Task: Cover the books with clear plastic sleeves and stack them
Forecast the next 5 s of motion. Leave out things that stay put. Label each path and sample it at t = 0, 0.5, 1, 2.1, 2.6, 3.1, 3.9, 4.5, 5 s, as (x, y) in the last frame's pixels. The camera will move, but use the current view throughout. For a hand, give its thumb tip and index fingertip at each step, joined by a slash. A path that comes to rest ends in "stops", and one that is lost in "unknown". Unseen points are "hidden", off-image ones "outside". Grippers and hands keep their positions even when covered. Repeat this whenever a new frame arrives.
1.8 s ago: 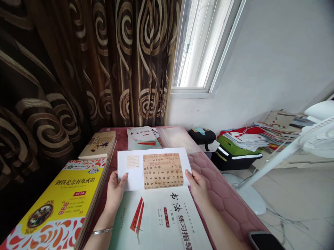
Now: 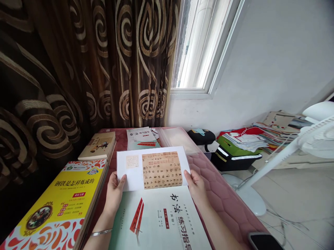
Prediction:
white and teal calligraphy workbook with clear sleeve: (154, 192) (154, 192) (155, 193) (154, 191) (154, 192) (154, 207) (153, 207) (153, 206) (153, 203)
left hand: (125, 175)/(123, 174) (125, 174)/(123, 175) (125, 174)/(123, 174) (156, 215)/(159, 201) unknown
right hand: (184, 172)/(185, 179) (184, 172)/(185, 179) (183, 171)/(182, 175) (175, 164)/(176, 163) (176, 166)/(177, 166) (180, 179)/(180, 182) (170, 185)/(172, 175) (168, 202)/(170, 188) (167, 201)/(169, 187)

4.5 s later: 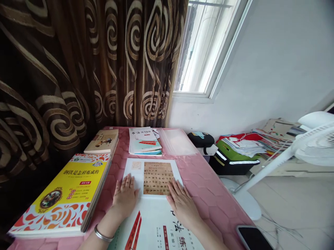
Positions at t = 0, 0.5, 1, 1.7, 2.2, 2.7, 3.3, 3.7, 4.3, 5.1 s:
left hand: (135, 190)/(134, 178) (155, 170)/(152, 161) (154, 174)/(153, 162) (140, 168)/(138, 160) (155, 171)/(153, 160) (147, 166)/(142, 158) (132, 182)/(129, 173) stops
right hand: (166, 195)/(168, 183) (164, 194)/(167, 183) (145, 163)/(148, 158) (165, 166)/(170, 160) (152, 165)/(157, 160) (163, 166)/(168, 161) (150, 167)/(155, 162) (128, 160)/(135, 158) (125, 166)/(132, 164) (126, 162)/(132, 162)

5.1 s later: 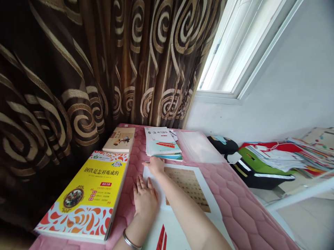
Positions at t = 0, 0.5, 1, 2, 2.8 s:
left hand: (151, 189)/(148, 178) (151, 187)/(148, 177) (187, 196)/(184, 184) (211, 199)/(205, 185) (212, 200)/(205, 186)
right hand: (144, 163)/(149, 164) (172, 187)/(172, 176) (201, 188)/(196, 184) (201, 180)/(206, 179) (198, 173)/(203, 175)

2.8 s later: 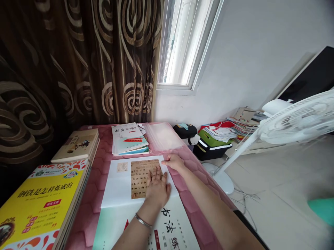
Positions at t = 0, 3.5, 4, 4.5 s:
white and teal calligraphy workbook with clear sleeve: (139, 202) (135, 208) (150, 205) (162, 202)
left hand: (170, 183)/(166, 172) (96, 186)/(89, 195) unknown
right hand: (162, 162)/(166, 162) (138, 171)/(137, 163) unknown

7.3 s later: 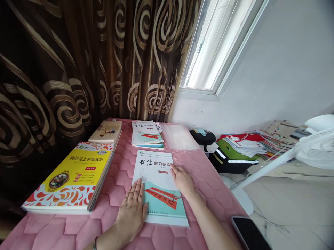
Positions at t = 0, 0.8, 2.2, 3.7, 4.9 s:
white and teal calligraphy workbook with clear sleeve: (158, 187) (153, 184) (155, 186) (158, 185) (158, 177)
left hand: (144, 203)/(144, 185) (161, 188)/(158, 174) (160, 173)/(156, 161) (141, 199)/(143, 182) (175, 202)/(175, 196)
right hand: (173, 170)/(171, 164) (164, 202)/(167, 185) (162, 160)/(165, 153) (173, 182)/(171, 183) (175, 193)/(165, 187)

